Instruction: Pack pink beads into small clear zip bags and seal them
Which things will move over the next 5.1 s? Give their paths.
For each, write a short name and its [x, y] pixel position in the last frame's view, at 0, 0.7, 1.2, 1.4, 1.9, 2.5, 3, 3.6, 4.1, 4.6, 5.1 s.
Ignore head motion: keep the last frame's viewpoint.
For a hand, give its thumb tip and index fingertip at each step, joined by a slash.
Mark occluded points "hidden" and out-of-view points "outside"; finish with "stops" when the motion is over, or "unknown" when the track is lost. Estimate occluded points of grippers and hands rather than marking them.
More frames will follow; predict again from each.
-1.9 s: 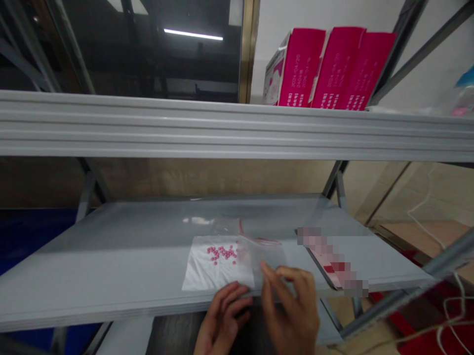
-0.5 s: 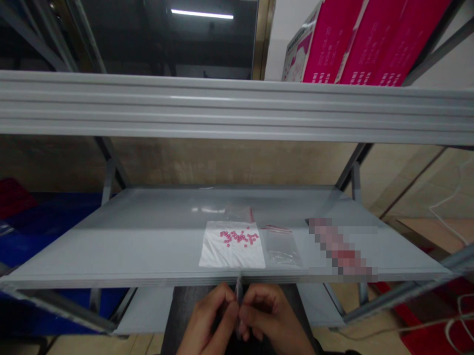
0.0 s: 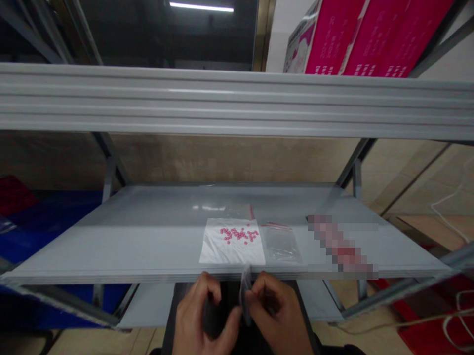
small clear zip bag: [245, 294] [232, 288] [224, 278] [223, 279] [224, 279] [223, 281] [223, 280] [222, 280] [221, 279] [223, 280] [236, 294]
left hand: [237, 305]/[226, 301] [241, 288]/[237, 267] [233, 274]/[220, 259] [234, 273]/[222, 259] [235, 273]/[223, 258] [232, 272]/[223, 258] [232, 272]/[223, 259] [231, 271]/[223, 258] [231, 271]/[222, 258] [233, 278]/[220, 259] [232, 282]/[233, 287]
right hand: [247, 293]/[256, 309] [252, 258]/[251, 265] [241, 247]/[238, 249] [230, 263]/[225, 265] [231, 239]/[228, 243] [228, 238]/[221, 236] [223, 253]/[219, 254] [228, 237]/[222, 239] [227, 240]/[223, 242] [226, 286]/[225, 278] [244, 290]/[248, 285]

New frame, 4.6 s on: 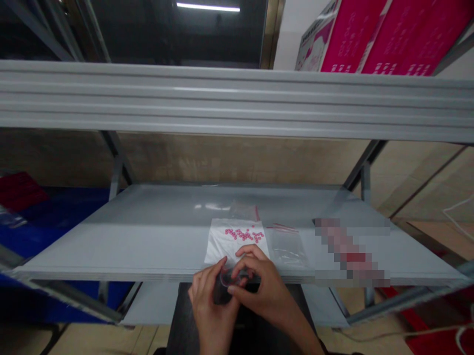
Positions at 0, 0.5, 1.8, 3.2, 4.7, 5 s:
small clear zip bag: [229, 282] [243, 297] [234, 301] [192, 241] [195, 245] [195, 245]
small clear zip bag: [287, 245] [287, 245] [287, 245] [287, 245] [243, 273] [238, 272]
left hand: [238, 280]/[225, 260] [239, 284]/[240, 289] [237, 286]/[237, 300] [192, 226]/[192, 226] [235, 264]/[224, 252] [224, 269]/[213, 256]
right hand: [233, 288]/[232, 279] [251, 293]/[256, 288] [245, 284]/[251, 288] [214, 227]/[205, 220] [259, 268]/[257, 281] [252, 278]/[257, 288]

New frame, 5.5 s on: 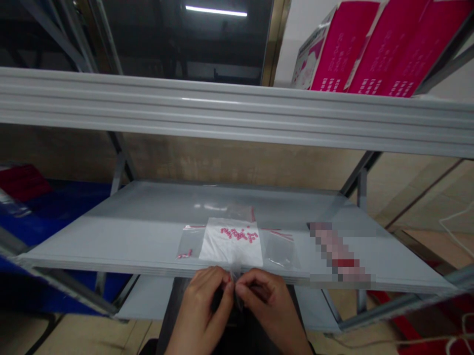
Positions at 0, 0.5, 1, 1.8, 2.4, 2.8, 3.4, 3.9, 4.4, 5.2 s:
small clear zip bag: [236, 286] [243, 282] [239, 284] [237, 276] [233, 279] [233, 276] [232, 278] stops
left hand: [232, 284]/[232, 298] [248, 316]/[234, 263] [243, 295]/[240, 269] [242, 279]/[233, 262] [239, 277]/[233, 262] [240, 277]/[235, 263] [240, 276]/[234, 263] [240, 276]/[236, 264] [239, 276]/[234, 263] [239, 282]/[229, 265]
right hand: [235, 288]/[235, 296] [248, 282]/[251, 294] [249, 272]/[253, 285] [245, 252]/[242, 255] [253, 237]/[253, 239] [241, 257]/[237, 261] [250, 236]/[248, 239] [241, 251]/[238, 255] [250, 235]/[247, 238] [236, 281]/[235, 275]

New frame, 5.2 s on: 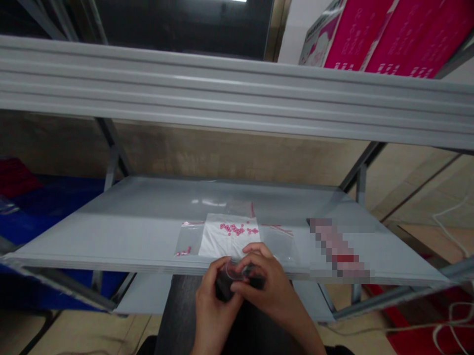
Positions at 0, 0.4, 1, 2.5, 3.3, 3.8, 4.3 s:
small clear zip bag: [233, 277] [237, 293] [240, 283] [239, 290] [240, 285] [226, 285] [212, 265]
left hand: [238, 279]/[229, 262] [239, 283]/[238, 275] [224, 277]/[226, 280] [220, 278]/[220, 285] [230, 273]/[238, 279] [214, 271]/[217, 284] [162, 263]/[163, 272]
right hand: [236, 279]/[235, 272] [245, 282]/[247, 278] [252, 273]/[261, 270] [254, 274]/[263, 280] [247, 275]/[250, 282] [238, 275]/[235, 272] [226, 250]/[222, 256]

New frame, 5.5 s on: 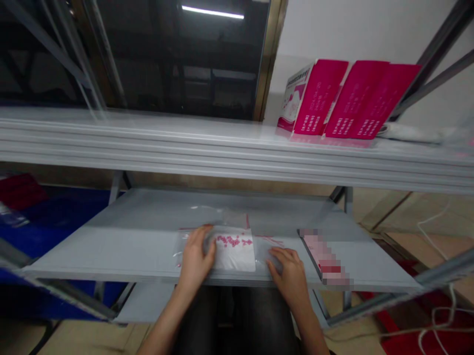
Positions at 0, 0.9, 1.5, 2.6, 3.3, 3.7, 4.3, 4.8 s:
small clear zip bag: [270, 252] [235, 274] [234, 285] [232, 290] [235, 273] [234, 269] stops
left hand: [214, 242]/[215, 230] [226, 267]/[220, 257] [236, 283]/[228, 300] [235, 301]/[238, 273] [239, 277]/[237, 262] [238, 272]/[236, 259] stops
right hand: [269, 258]/[267, 252] [247, 274]/[245, 283] [227, 295]/[231, 306] [240, 285]/[240, 294] [256, 241]/[252, 240] [244, 251]/[241, 253] [250, 241]/[249, 244] [247, 246]/[244, 248]

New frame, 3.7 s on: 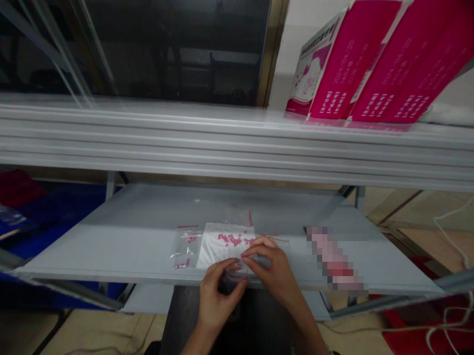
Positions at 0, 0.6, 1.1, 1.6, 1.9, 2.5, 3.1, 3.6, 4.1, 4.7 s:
small clear zip bag: [234, 278] [232, 279] [231, 278] [232, 277] [232, 277] [231, 277] [233, 276] [241, 284] [240, 280] [245, 284]
left hand: [240, 276]/[237, 261] [238, 276]/[236, 261] [238, 275]/[237, 262] [239, 275]/[237, 262] [239, 274]/[237, 263] [239, 274]/[236, 262] [239, 279]/[238, 262] [230, 275]/[229, 281] [225, 272]/[227, 282] [237, 273]/[245, 274]
right hand: [246, 254]/[242, 256] [252, 241]/[251, 244] [249, 247]/[245, 249] [255, 237]/[250, 238] [240, 257]/[237, 261] [253, 239]/[250, 240] [240, 278]/[238, 276] [251, 278]/[254, 272] [257, 268]/[259, 272] [255, 270]/[257, 278]

